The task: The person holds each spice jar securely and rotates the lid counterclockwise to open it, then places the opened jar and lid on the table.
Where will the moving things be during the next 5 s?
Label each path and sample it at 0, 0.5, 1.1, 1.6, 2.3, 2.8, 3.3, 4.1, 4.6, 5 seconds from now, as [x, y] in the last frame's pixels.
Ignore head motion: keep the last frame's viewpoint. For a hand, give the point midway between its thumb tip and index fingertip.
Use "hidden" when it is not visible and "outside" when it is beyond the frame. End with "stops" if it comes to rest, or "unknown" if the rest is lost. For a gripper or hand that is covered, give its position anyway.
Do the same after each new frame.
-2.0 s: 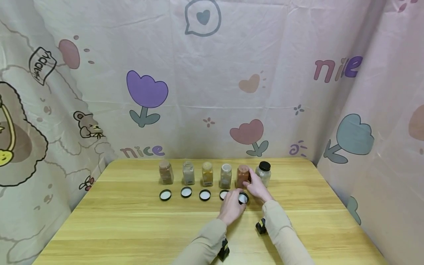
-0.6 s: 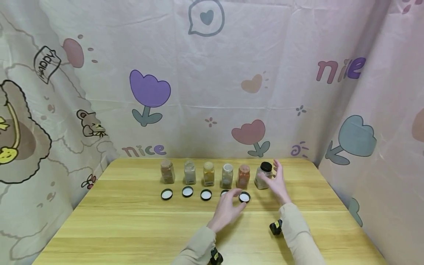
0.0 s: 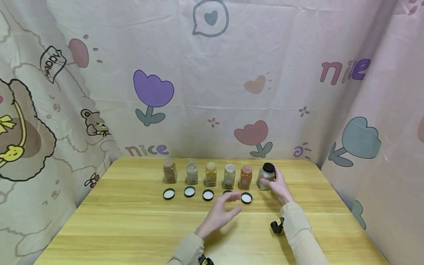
glass jar of pale spice: [266, 177] [267, 181] [267, 188] [264, 195] [252, 201] [241, 206] [223, 209] stops
black lid with white liner: [269, 168] [270, 170] [269, 178] [267, 185] [255, 190] [243, 195] [225, 197] stops
left hand: [238, 203] [230, 200] [227, 195] [223, 192] [221, 191] [219, 190] [220, 192] [225, 198] stops
right hand: [262, 174] [263, 177] [263, 185] [259, 194] [248, 199] [235, 205] [216, 207] [218, 211] stops

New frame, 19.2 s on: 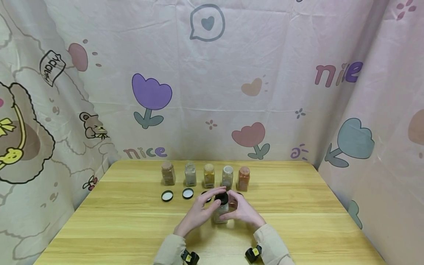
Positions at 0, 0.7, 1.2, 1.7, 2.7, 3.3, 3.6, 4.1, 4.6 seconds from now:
black lid with white liner: [222, 197] [222, 197] [222, 198] [222, 198] [221, 197] [215, 192] stops

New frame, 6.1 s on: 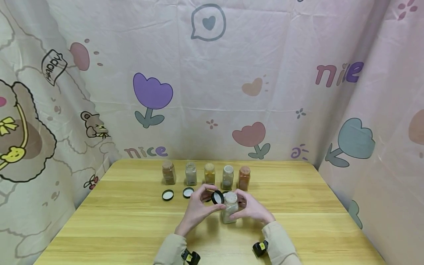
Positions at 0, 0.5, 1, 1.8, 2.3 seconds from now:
glass jar of pale spice: [230, 208] [233, 208] [238, 207] [250, 205] [256, 198]
black lid with white liner: [218, 197] [218, 199] [220, 202] [228, 210] [237, 214]
left hand: [217, 200] [217, 202] [219, 205] [228, 213] [238, 215]
right hand: [225, 210] [228, 210] [234, 209] [247, 206] [254, 199]

